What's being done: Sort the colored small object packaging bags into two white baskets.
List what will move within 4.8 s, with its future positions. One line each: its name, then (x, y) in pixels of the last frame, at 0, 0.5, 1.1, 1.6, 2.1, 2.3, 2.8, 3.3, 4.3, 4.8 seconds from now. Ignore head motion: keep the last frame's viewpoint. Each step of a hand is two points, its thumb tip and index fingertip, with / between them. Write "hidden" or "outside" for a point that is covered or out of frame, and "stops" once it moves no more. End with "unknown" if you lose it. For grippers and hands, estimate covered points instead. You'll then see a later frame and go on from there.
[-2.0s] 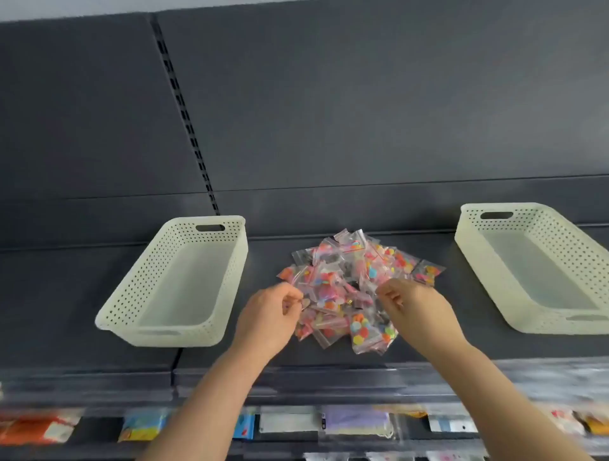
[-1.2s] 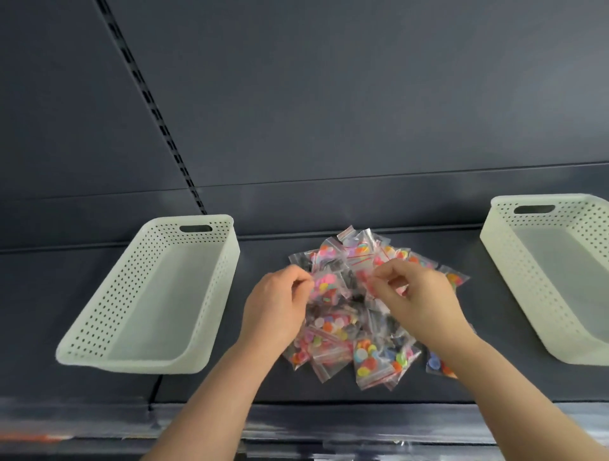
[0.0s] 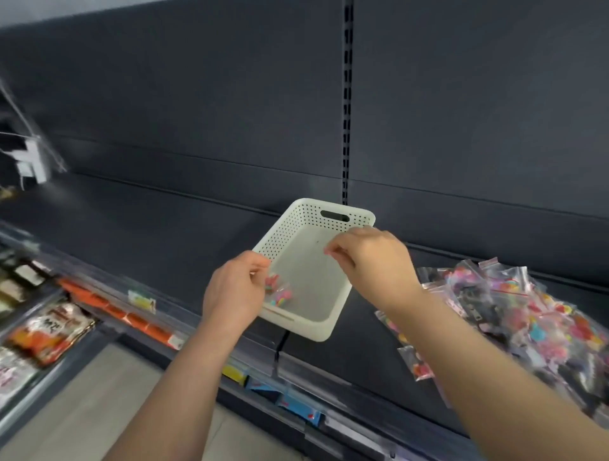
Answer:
bag of red and pink buttons: (382, 288) (321, 280) (321, 280) (321, 280) (321, 280) (321, 280) (321, 280) (321, 280) hidden hidden
bag of orange and yellow buttons: (392, 325) (392, 325) (409, 330) (407, 328) (312, 296) (306, 305) (306, 305) (306, 305) hidden hidden
bag of pink buttons: hidden hidden (466, 336) (463, 322) (386, 293) (340, 264) hidden hidden hidden hidden
bag of mixed colored buttons: (417, 361) (417, 361) (417, 361) (417, 361) (417, 361) (417, 361) (417, 361) (424, 355) (294, 289) hidden
bag of pink and red buttons: (455, 382) (455, 382) (455, 382) (455, 382) (455, 382) (455, 382) (455, 382) (453, 379) (333, 256) hidden
left hand: (259, 268)/(270, 262) (396, 291)/(402, 284) (410, 325)/(411, 315) (400, 319)/(403, 314) (299, 282)/(300, 272) (282, 275)/(287, 267) (358, 281)/(362, 276) (420, 358)/(418, 343) (283, 271)/(286, 262) (382, 278)/(389, 276)
right hand: (336, 252)/(330, 253) (470, 316)/(457, 311) (472, 340)/(472, 339) (478, 328)/(472, 324) (395, 292)/(391, 293) (342, 260)/(346, 266) (414, 294)/(411, 293) (454, 377)/(473, 376) (336, 256)/(340, 257) (431, 301)/(425, 298)

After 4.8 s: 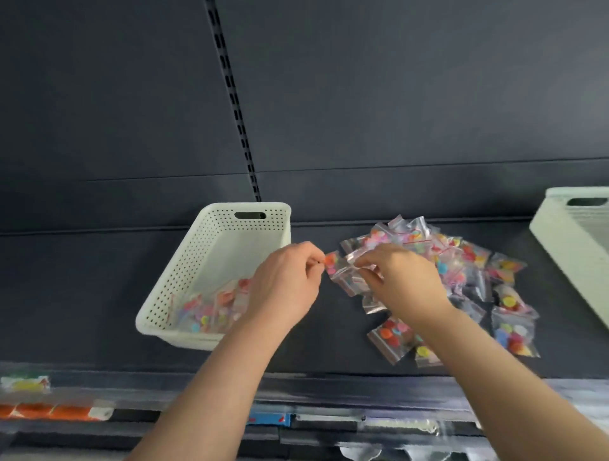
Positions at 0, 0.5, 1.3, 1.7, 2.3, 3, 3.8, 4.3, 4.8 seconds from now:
bag of dark metal parts: hidden hidden (387, 255) (428, 235) outside outside hidden hidden hidden
bag of dark metal parts: hidden hidden (457, 285) (512, 255) outside stops
bag of multicolored buttons: hidden hidden hidden hidden hidden (458, 271) (438, 267) (237, 298) hidden
bag of yellow and red buttons: (511, 301) (511, 301) (511, 301) (511, 301) (513, 302) (516, 302) (508, 274) (290, 264) (282, 266)
left hand: (316, 259)/(322, 255) (394, 261)/(397, 250) (393, 254)/(390, 242) (441, 232)/(452, 234) outside (453, 267)/(462, 265) (431, 250)/(431, 256) (211, 279)/(221, 277) (297, 258)/(302, 254)
right hand: (363, 268)/(358, 267) (484, 288)/(468, 284) (465, 282)/(466, 287) (533, 257)/(529, 258) outside (523, 290)/(524, 292) (515, 266)/(508, 267) (295, 250)/(290, 260) (368, 257)/(359, 251)

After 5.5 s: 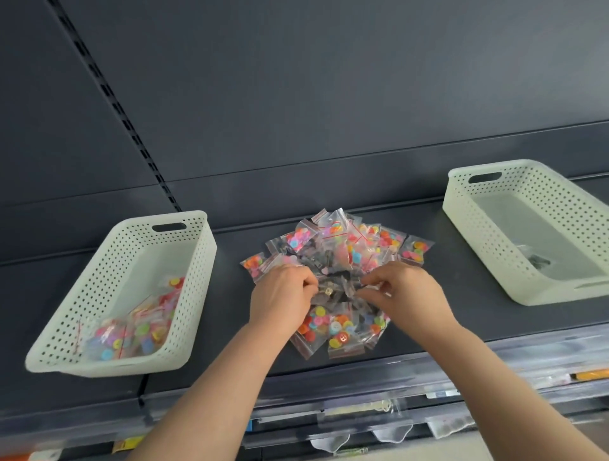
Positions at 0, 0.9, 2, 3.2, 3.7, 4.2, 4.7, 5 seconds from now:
bag of small metal fittings: (319, 288) (545, 226) hidden hidden hidden hidden hidden hidden
bag of silver metal fittings: (354, 290) (537, 257) hidden hidden hidden hidden hidden hidden
bag of brass metal fittings: hidden hidden (319, 294) (516, 235) (535, 237) stops
bag of gray metal fittings: hidden hidden (361, 289) (551, 255) (561, 267) stops
clear bag of metal pieces: hidden hidden hidden hidden (334, 295) (326, 295) (320, 273) (340, 261)
clear bag of metal pieces: hidden hidden hidden hidden (371, 285) (363, 286) (363, 280) (387, 268)
left hand: (315, 280)/(315, 280) (520, 206)/(526, 213) (305, 286)/(303, 279) (524, 202)/(533, 202) (328, 259)/(338, 256) (320, 293)/(319, 285) (301, 266)/(308, 268) (327, 253)/(336, 253)
right hand: (358, 290)/(360, 284) (589, 249)/(569, 245) (372, 285)/(371, 292) (579, 248)/(567, 241) (429, 268)/(418, 270) (383, 282)/(370, 284) (367, 280)/(366, 281) (401, 260)/(399, 265)

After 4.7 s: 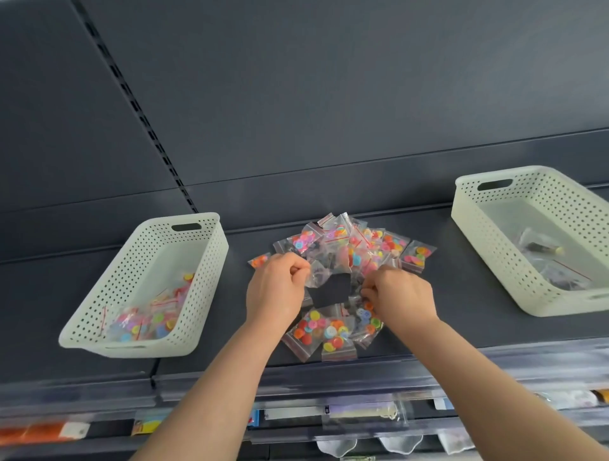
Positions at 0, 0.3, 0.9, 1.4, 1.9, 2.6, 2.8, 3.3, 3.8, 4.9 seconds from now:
clear bag of metal pieces: (317, 273) (336, 262) (541, 229) hidden hidden hidden hidden hidden hidden hidden
clear bag of metal pieces: (362, 282) (383, 271) (552, 250) hidden hidden hidden hidden hidden hidden hidden
bag of orange and blue buttons: hidden hidden hidden hidden hidden (327, 232) (221, 246) hidden hidden hidden
bag of red buttons: hidden hidden hidden hidden (367, 260) (361, 254) (293, 259) (175, 287) (175, 287) hidden
bag of orange, red and yellow buttons: (306, 332) (306, 332) (306, 332) (306, 332) (306, 332) (306, 332) (306, 332) (306, 333) (305, 334) (326, 286)
bag of orange, blue and yellow buttons: (336, 337) (336, 337) (336, 337) (336, 337) (336, 337) (336, 337) (336, 337) (336, 337) (336, 337) (343, 303)
left hand: (300, 266)/(307, 268) (325, 254)/(333, 254) (522, 213)/(529, 215) (365, 234)/(376, 234) (317, 258)/(322, 252) (319, 226)/(322, 231) (205, 239)/(210, 245) (135, 282)/(141, 272) (308, 335)/(311, 317) (324, 283)/(327, 265)
right hand: (364, 282)/(365, 284) (396, 263)/(395, 268) (578, 250)/(560, 245) (445, 257)/(435, 256) (370, 261)/(365, 240) (375, 248)/(373, 249) (303, 251)/(303, 250) (180, 258)/(175, 250) (345, 282)/(340, 279) (361, 285)/(353, 291)

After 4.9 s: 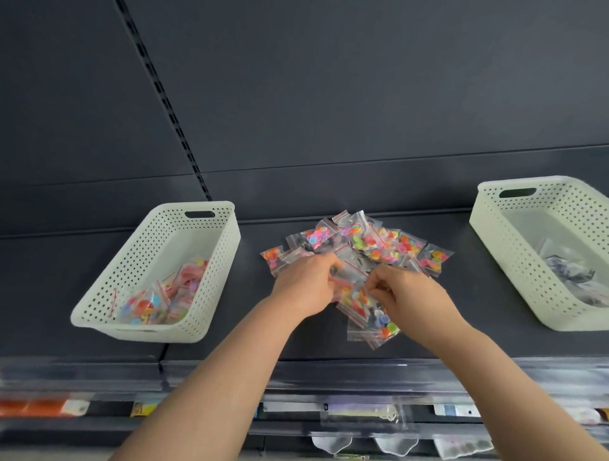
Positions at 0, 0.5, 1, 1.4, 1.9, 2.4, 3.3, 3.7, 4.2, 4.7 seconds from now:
bag of orange, red and yellow buttons: (340, 283) (314, 252) (147, 283) hidden hidden hidden hidden hidden hidden hidden
bag of orange, blue and yellow buttons: (357, 301) (338, 276) (176, 264) hidden hidden hidden hidden hidden hidden hidden
bag of pink and purple buttons: hidden hidden hidden hidden (311, 276) (308, 284) (378, 283) stops
bag of silver metal pieces: hidden hidden hidden hidden (348, 271) (346, 267) (423, 273) (397, 266) (449, 240) (586, 260)
bag of dark metal clips: hidden (363, 319) (363, 319) (363, 319) (363, 319) (363, 319) (363, 319) (360, 322) (399, 244) (554, 260)
left hand: (338, 280)/(341, 263) (316, 251)/(316, 250) (130, 278)/(145, 261) (218, 248)/(229, 241) (309, 280)/(305, 269) (293, 278)/(295, 269) (364, 290)/(358, 289) (361, 321)/(349, 281) (395, 240)/(407, 243) (536, 222)/(550, 227)
right hand: (377, 285)/(368, 291) (356, 268)/(352, 270) (189, 243)/(182, 247) (281, 249)/(275, 245) (372, 292)/(364, 288) (357, 267)/(354, 273) (446, 267)/(438, 270) (412, 269)/(403, 271) (467, 248)/(460, 250) outside/(596, 255)

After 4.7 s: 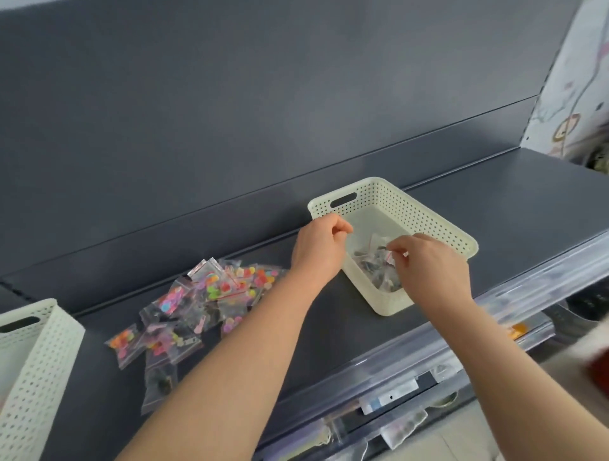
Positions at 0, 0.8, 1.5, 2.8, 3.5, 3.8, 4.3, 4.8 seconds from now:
bag of pink and purple buttons: (232, 324) (233, 318) (148, 316) hidden hidden hidden hidden hidden
bag of blue, orange and green buttons: (248, 377) (251, 376) (43, 342) hidden hidden hidden hidden hidden
bag of dark metal rings: (160, 386) (160, 386) (160, 386) (160, 388) (223, 341) (245, 301) (372, 247) hidden
bag of small silver fasteners: (187, 344) (187, 344) (187, 344) (187, 344) (186, 334) (200, 307) (347, 239) hidden
left hand: (339, 231)/(351, 232) (247, 393)/(240, 370) (21, 356)/(27, 356) (107, 359)/(121, 355) (185, 340)/(182, 333) (195, 300)/(202, 301) (341, 226)/(347, 227) (246, 270)/(258, 264)
right hand: (400, 245)/(388, 244) (259, 309)/(249, 309) (151, 333)/(154, 335) (157, 385)/(162, 377) (225, 340)/(230, 341) (246, 297)/(248, 299) (376, 246)/(374, 238) (320, 264)/(314, 260)

